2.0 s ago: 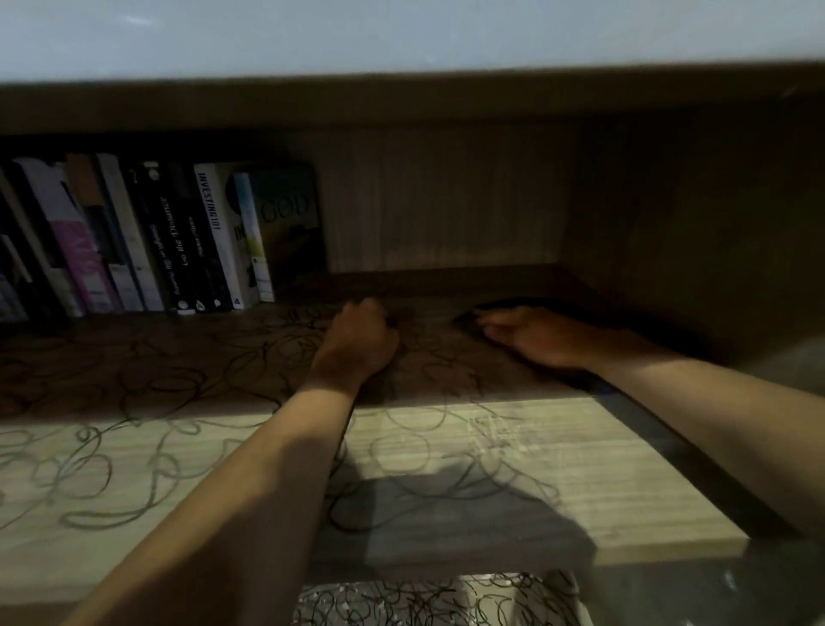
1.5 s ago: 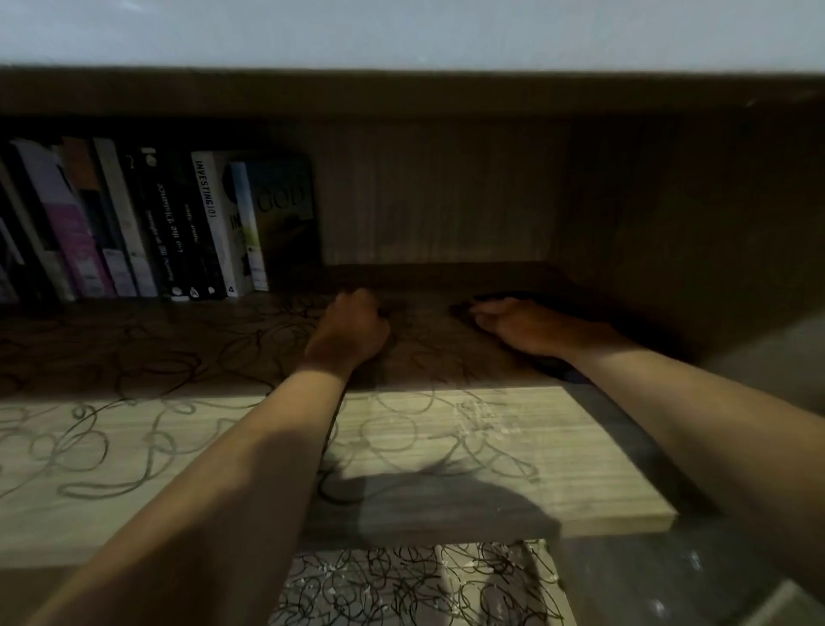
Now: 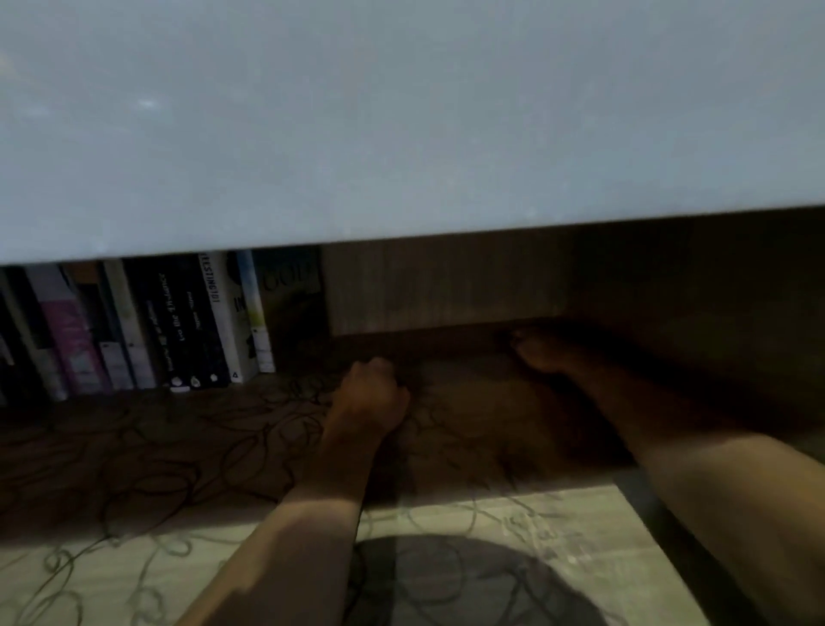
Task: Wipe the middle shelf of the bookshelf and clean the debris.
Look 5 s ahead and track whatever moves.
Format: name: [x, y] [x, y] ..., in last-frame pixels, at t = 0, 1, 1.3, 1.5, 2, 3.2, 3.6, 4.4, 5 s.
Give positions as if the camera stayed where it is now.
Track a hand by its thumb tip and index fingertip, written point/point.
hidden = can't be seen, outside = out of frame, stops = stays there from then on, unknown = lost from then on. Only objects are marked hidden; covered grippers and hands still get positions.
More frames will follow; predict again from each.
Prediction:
dark plaid cleaning cloth: [567, 346] [599, 409] [615, 460] [587, 502] [614, 473] [696, 516] [639, 551] [643, 478] [704, 525]
left hand: [394, 384]/[380, 374] [399, 411]/[382, 399] [405, 456]/[401, 421] [408, 458]/[398, 425] [407, 458]/[395, 436] [409, 460]/[407, 431] [413, 457]/[403, 436] [414, 458]/[404, 437] [415, 457]/[411, 434]
right hand: [509, 339]/[509, 331] [519, 398]/[497, 385] [527, 440]/[497, 425] [487, 487]/[456, 467] [532, 461]/[501, 438] [559, 455]/[560, 436] [595, 386]/[575, 365] [553, 478]/[522, 456] [601, 534]/[552, 483]

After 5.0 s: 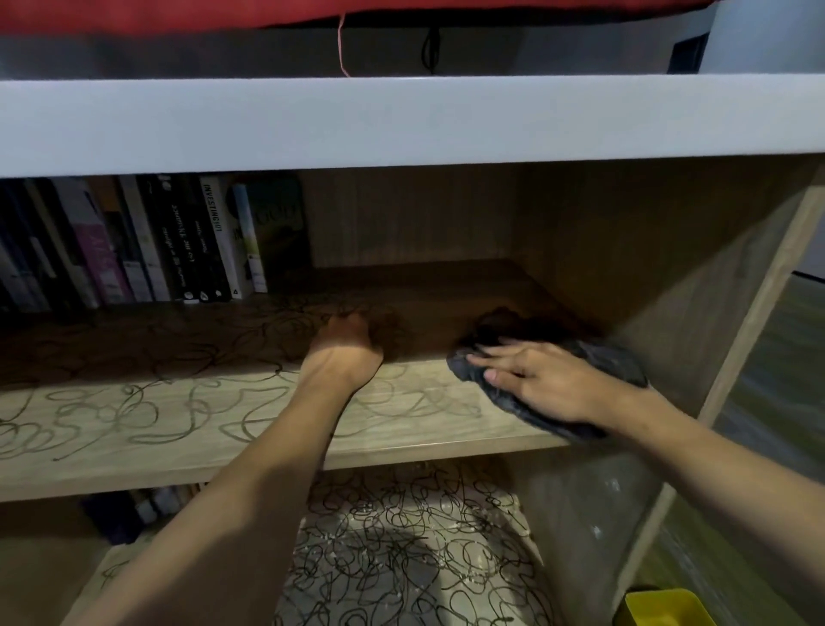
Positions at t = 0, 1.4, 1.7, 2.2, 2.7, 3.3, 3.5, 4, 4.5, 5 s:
dark plaid cleaning cloth: [548, 374] [515, 422] [496, 415] [538, 388] [485, 403] [537, 354] [486, 402] [533, 338] [596, 389] [588, 385]
left hand: [371, 341]/[370, 329] [351, 352]/[352, 349] [350, 351]/[348, 348] [334, 352]/[339, 355] [323, 350]/[327, 355] [331, 357]/[336, 354] [338, 352]/[336, 347] [339, 355]/[337, 342] [342, 345]/[339, 340] [387, 332]/[399, 312]
right hand: [479, 373]/[458, 352] [439, 410]/[423, 377] [421, 413]/[412, 375] [468, 370]/[459, 346] [408, 395]/[402, 362] [460, 347]/[467, 328] [407, 391]/[402, 356] [466, 335]/[468, 310] [522, 366]/[521, 339] [524, 353]/[520, 343]

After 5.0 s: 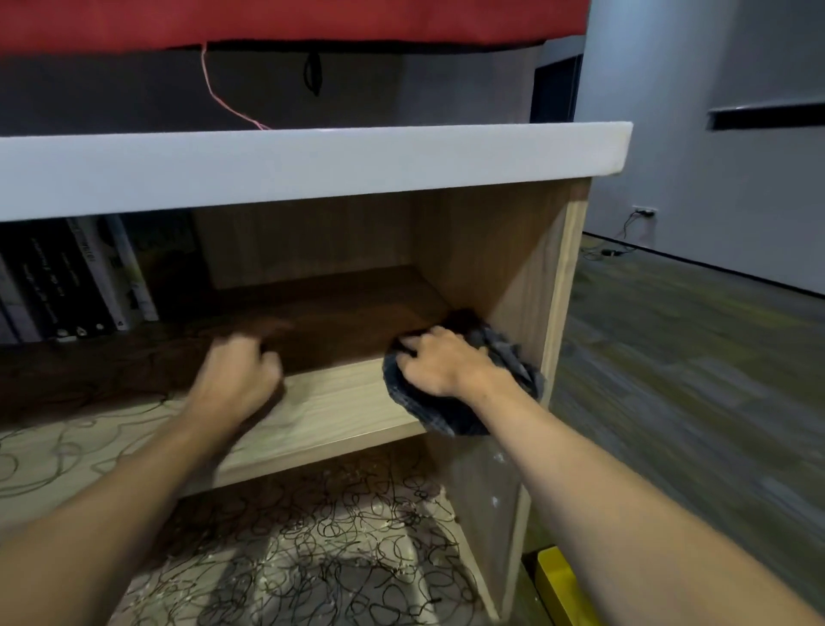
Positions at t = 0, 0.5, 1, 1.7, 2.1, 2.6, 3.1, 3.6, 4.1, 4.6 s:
dark plaid cleaning cloth: [464, 374] [429, 347] [444, 355] [468, 382] [470, 379] [445, 351] [461, 375] [448, 369] [443, 396] [407, 311]
left hand: [272, 349]/[286, 328] [501, 364]/[490, 334] [499, 364]/[493, 375] [519, 395]/[522, 390] [520, 399]/[524, 392] [492, 347]/[482, 362] [506, 371]/[502, 387] [475, 374]/[478, 372] [324, 341]/[345, 324] [234, 340]/[226, 342]
right hand: [402, 353]/[404, 344] [489, 281]/[483, 280] [498, 273]/[539, 273] [496, 273]/[538, 277] [498, 272]/[538, 274] [493, 272]/[542, 276] [499, 270]/[543, 276] [500, 272]/[545, 280] [389, 361]/[395, 328] [362, 311]/[365, 295]

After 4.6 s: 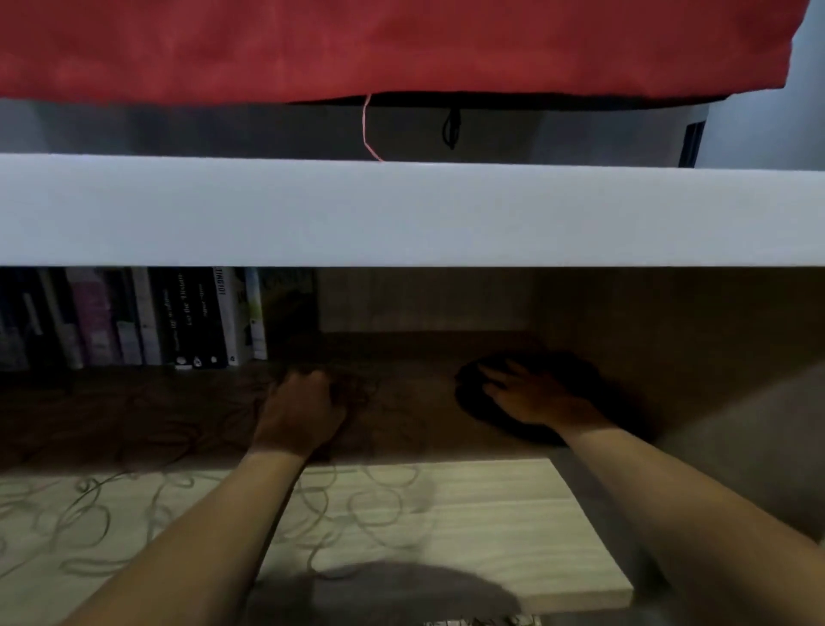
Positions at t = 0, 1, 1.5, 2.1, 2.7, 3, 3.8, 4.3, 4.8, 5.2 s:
dark plaid cleaning cloth: [535, 391] [470, 385] [470, 354] [397, 359] [412, 350] [393, 348] [385, 344] [400, 355] [396, 349] [415, 360]
left hand: [341, 397]/[331, 396] [329, 384]/[325, 369] [289, 380]/[283, 367] [301, 377]/[291, 367] [289, 376]/[290, 365] [295, 375]/[293, 365] [299, 374]/[298, 363] [298, 374]/[298, 365] [298, 375]/[295, 361] [294, 391]/[296, 374]
right hand: [482, 383]/[482, 363] [432, 379]/[422, 369] [438, 351]/[441, 342] [365, 361]/[367, 355] [376, 342]/[378, 331] [358, 342]/[362, 335] [351, 339]/[356, 336] [368, 350]/[366, 346] [363, 343]/[362, 339] [383, 355]/[381, 348]

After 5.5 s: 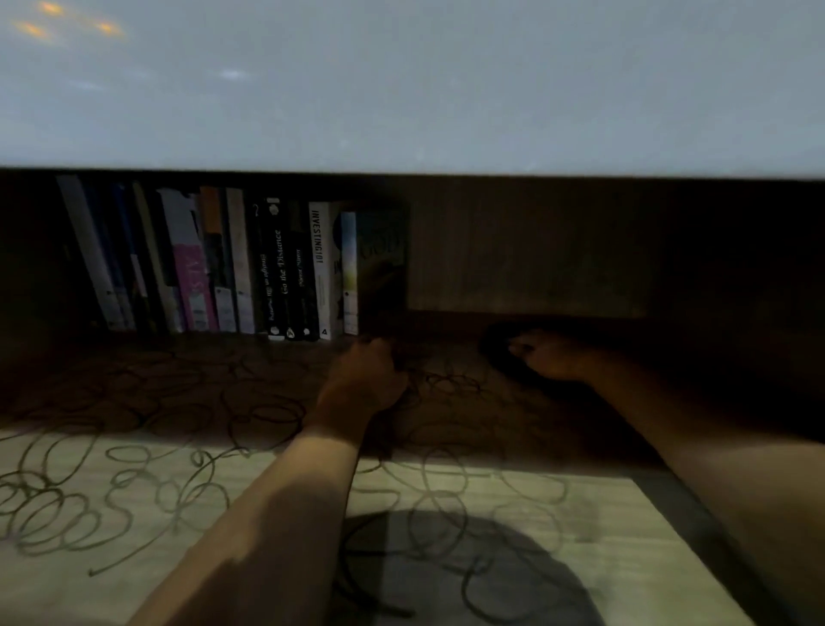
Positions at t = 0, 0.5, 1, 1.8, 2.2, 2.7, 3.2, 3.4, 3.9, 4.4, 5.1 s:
dark plaid cleaning cloth: [544, 352] [519, 379] [544, 362] [549, 370] [596, 365] [566, 388] [568, 436] [592, 390] [583, 411] [627, 494] [649, 534]
left hand: [398, 373]/[392, 355] [403, 372]/[392, 354] [404, 368]/[394, 347] [406, 369]/[395, 347] [411, 369]/[396, 338] [409, 371]/[395, 351] [413, 375]/[392, 356] [415, 379]/[402, 370] [423, 398]/[406, 389] [432, 403]/[411, 395] [433, 414]/[417, 398]
right hand: [509, 345]/[502, 337] [477, 371]/[463, 359] [497, 357]/[487, 349] [503, 359]/[493, 347] [556, 350]/[552, 341] [508, 374]/[494, 359] [507, 412]/[485, 388] [527, 370]/[521, 357] [518, 395]/[505, 374] [541, 467]/[511, 434] [552, 497]/[532, 470]

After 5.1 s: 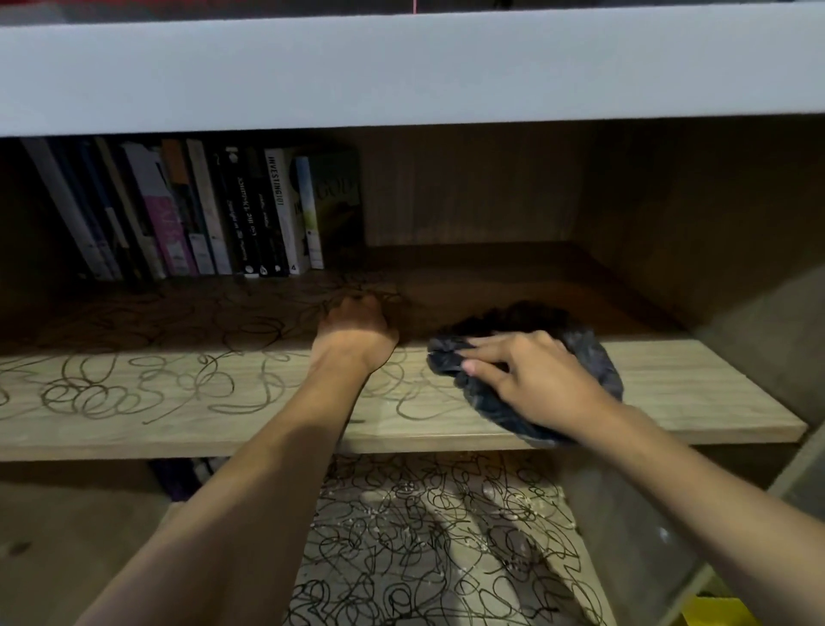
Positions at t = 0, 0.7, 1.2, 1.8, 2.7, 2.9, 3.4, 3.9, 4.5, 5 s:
dark plaid cleaning cloth: [526, 372] [556, 357] [546, 348] [541, 336] [450, 377] [502, 390] [433, 364] [439, 385] [368, 373] outside
left hand: [383, 315]/[372, 308] [388, 325]/[377, 317] [387, 334]/[376, 319] [555, 355]/[545, 322] [465, 365]/[458, 342] [516, 392]/[510, 375] [449, 360]/[456, 340] [460, 379]/[471, 360] [390, 342]/[409, 309] [7, 355]/[25, 320]
right hand: [463, 356]/[454, 344] [497, 353]/[484, 341] [471, 344]/[467, 334] [582, 323]/[571, 315] [565, 336]/[563, 325] [566, 336]/[565, 329] [564, 338]/[559, 324] [558, 340]/[555, 327] [415, 354]/[391, 323] [80, 350]/[95, 324]

